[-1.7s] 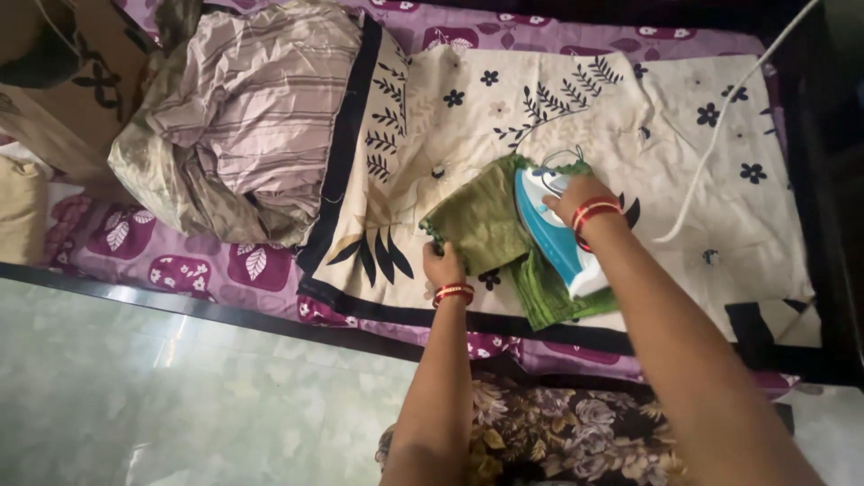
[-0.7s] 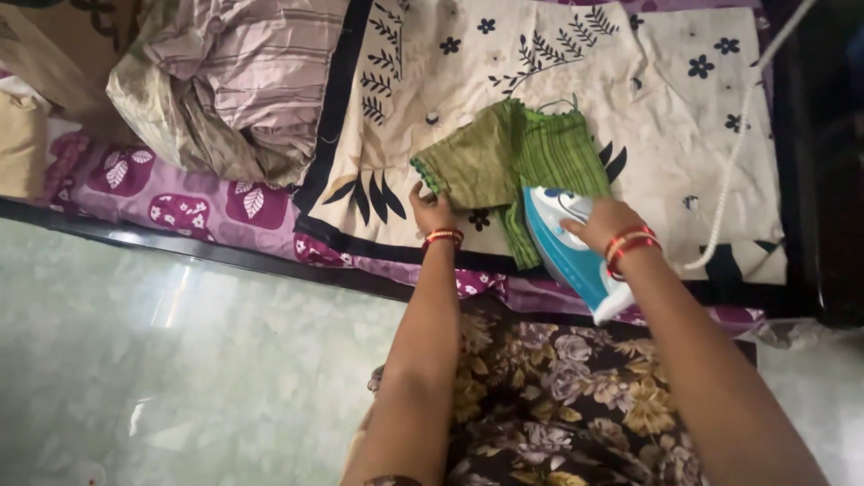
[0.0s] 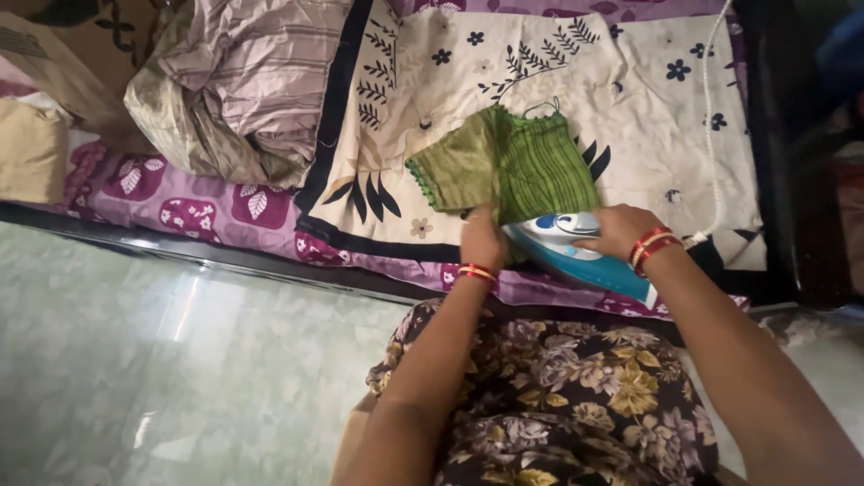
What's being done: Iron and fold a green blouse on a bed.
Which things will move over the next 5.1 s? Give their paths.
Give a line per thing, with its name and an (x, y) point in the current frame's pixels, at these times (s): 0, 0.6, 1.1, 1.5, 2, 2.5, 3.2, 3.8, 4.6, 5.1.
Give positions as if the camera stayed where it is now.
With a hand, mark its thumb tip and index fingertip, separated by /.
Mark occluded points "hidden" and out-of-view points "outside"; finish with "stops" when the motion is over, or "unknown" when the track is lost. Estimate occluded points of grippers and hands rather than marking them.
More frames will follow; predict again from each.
green blouse: (513, 173) (520, 182) (519, 191) (525, 189) (559, 196) (555, 195) (542, 208) (542, 208) (526, 199) (524, 190)
blue and white iron: (578, 252) (595, 183) (637, 192) (661, 173) (663, 174) (659, 176) (557, 159) (545, 154) (534, 176) (530, 144)
left hand: (492, 223)/(491, 208) (526, 242)/(516, 240) (480, 216)/(475, 217) (459, 190)/(444, 199) (542, 201)/(550, 175) (518, 222)/(527, 194) (519, 231)/(524, 211) (516, 234)/(514, 212) (481, 197)/(480, 187) (514, 210)/(503, 209)
right hand: (574, 247)/(597, 229) (589, 162)/(619, 157) (632, 171)/(665, 164) (656, 153)/(690, 153) (661, 154)/(691, 155) (660, 156)/(687, 156) (555, 150)/(590, 136) (539, 134)/(569, 124) (529, 170)/(550, 153) (529, 129)/(550, 119)

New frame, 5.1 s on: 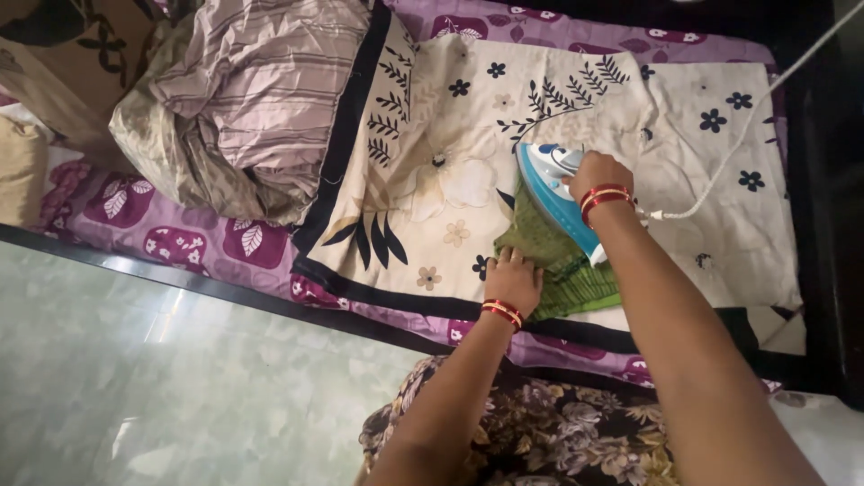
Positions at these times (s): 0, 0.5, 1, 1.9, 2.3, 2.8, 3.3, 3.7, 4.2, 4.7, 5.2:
green blouse: (553, 247) (552, 244) (559, 231) (580, 235) (550, 112) (550, 219) (535, 227) (535, 227) (535, 227) (532, 223) (534, 196)
blue and white iron: (563, 197) (573, 238) (601, 253) (698, 218) (709, 211) (702, 210) (686, 217) (605, 230) (588, 216) (569, 245) (566, 250)
left hand: (541, 270)/(528, 264) (516, 259)/(518, 250) (529, 253)/(497, 237) (544, 241)/(536, 235) (563, 163)/(551, 141) (591, 292)/(580, 256) (605, 327)/(596, 283) (584, 304)/(579, 266) (566, 291)/(562, 280) (487, 238)/(482, 224) (490, 232)/(488, 203)
right hand: (564, 181)/(586, 172) (567, 224)/(595, 205) (600, 242)/(626, 234) (710, 200)/(742, 199) (716, 196)/(746, 194) (707, 191)/(735, 191) (686, 202)/(725, 195) (604, 213)/(625, 201) (589, 194)/(613, 184) (561, 224)/(588, 216) (563, 238)/(590, 229)

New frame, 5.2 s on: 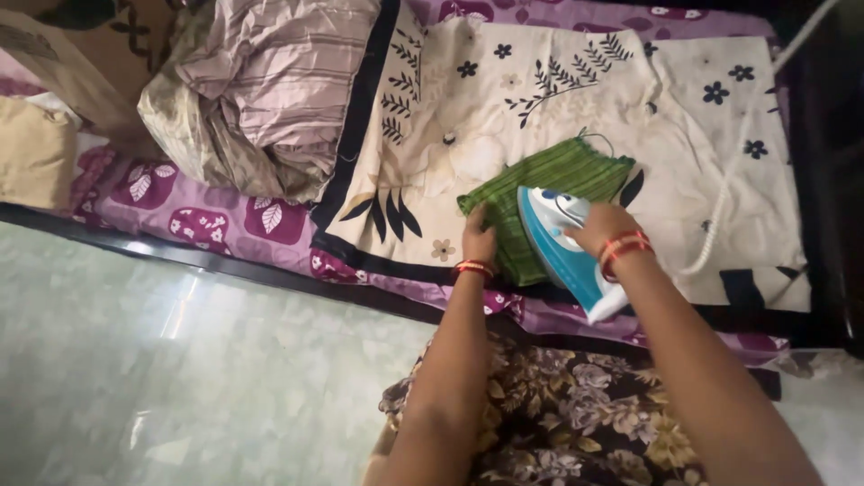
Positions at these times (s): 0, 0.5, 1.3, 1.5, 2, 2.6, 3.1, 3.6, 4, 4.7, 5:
blue and white iron: (567, 248) (520, 248) (523, 253) (512, 238) (553, 243) (587, 189) (618, 208) (630, 218) (572, 248) (541, 291) (526, 257)
left hand: (489, 233)/(487, 204) (472, 245)/(460, 220) (463, 243)/(431, 210) (455, 246)/(419, 216) (499, 222)/(470, 195) (532, 247)/(491, 219) (538, 253)/(492, 220) (493, 241)/(468, 213) (521, 281)/(476, 231) (490, 263)/(471, 242) (463, 252)/(455, 246)
right hand: (564, 236)/(590, 227) (516, 231)/(533, 220) (522, 241)/(537, 231) (511, 220)/(527, 210) (552, 228)/(567, 219) (587, 170)/(607, 164) (623, 187)/(648, 180) (631, 203)/(662, 193) (573, 231)/(593, 222) (537, 279)/(562, 270) (524, 244)/(545, 233)

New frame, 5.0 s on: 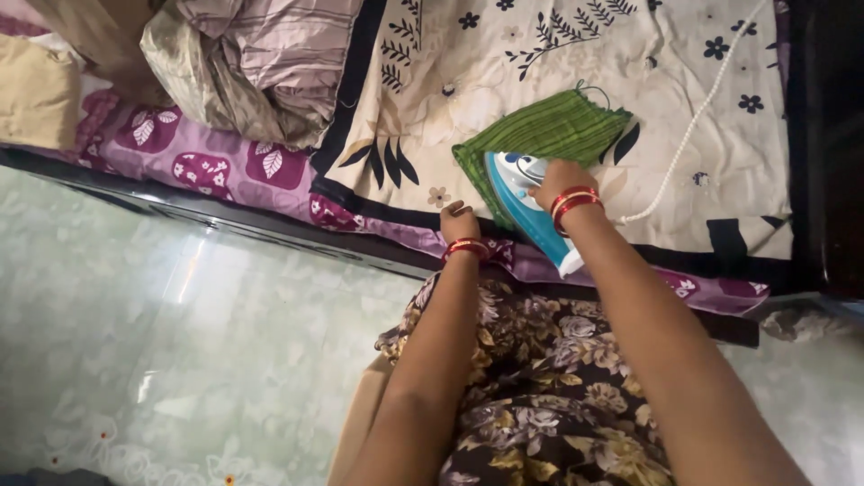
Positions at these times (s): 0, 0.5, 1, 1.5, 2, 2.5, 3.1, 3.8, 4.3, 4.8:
green blouse: (540, 142) (540, 142) (540, 142) (540, 142) (540, 142) (540, 142) (540, 142) (540, 142) (551, 152) (545, 171)
blue and white iron: (531, 207) (558, 196) (592, 147) (677, 63) (704, 90) (701, 87) (705, 80) (692, 73) (686, 86) (686, 86)
left hand: (468, 208)/(459, 203) (512, 217)/(514, 206) (509, 212)/(511, 214) (547, 217)/(548, 198) (539, 224)/(544, 196) (544, 221)/(549, 195) (545, 222)/(550, 195) (546, 219)/(552, 186) (533, 222)/(536, 189) (520, 210)/(517, 176)
right hand: (529, 193)/(551, 183) (558, 183)/(578, 178) (596, 132)/(621, 124) (669, 76)/(709, 83) (674, 135)/(708, 129) (668, 136)/(715, 132) (681, 120)/(706, 110) (673, 118)/(718, 105) (569, 192)/(578, 211) (552, 157)/(556, 144)

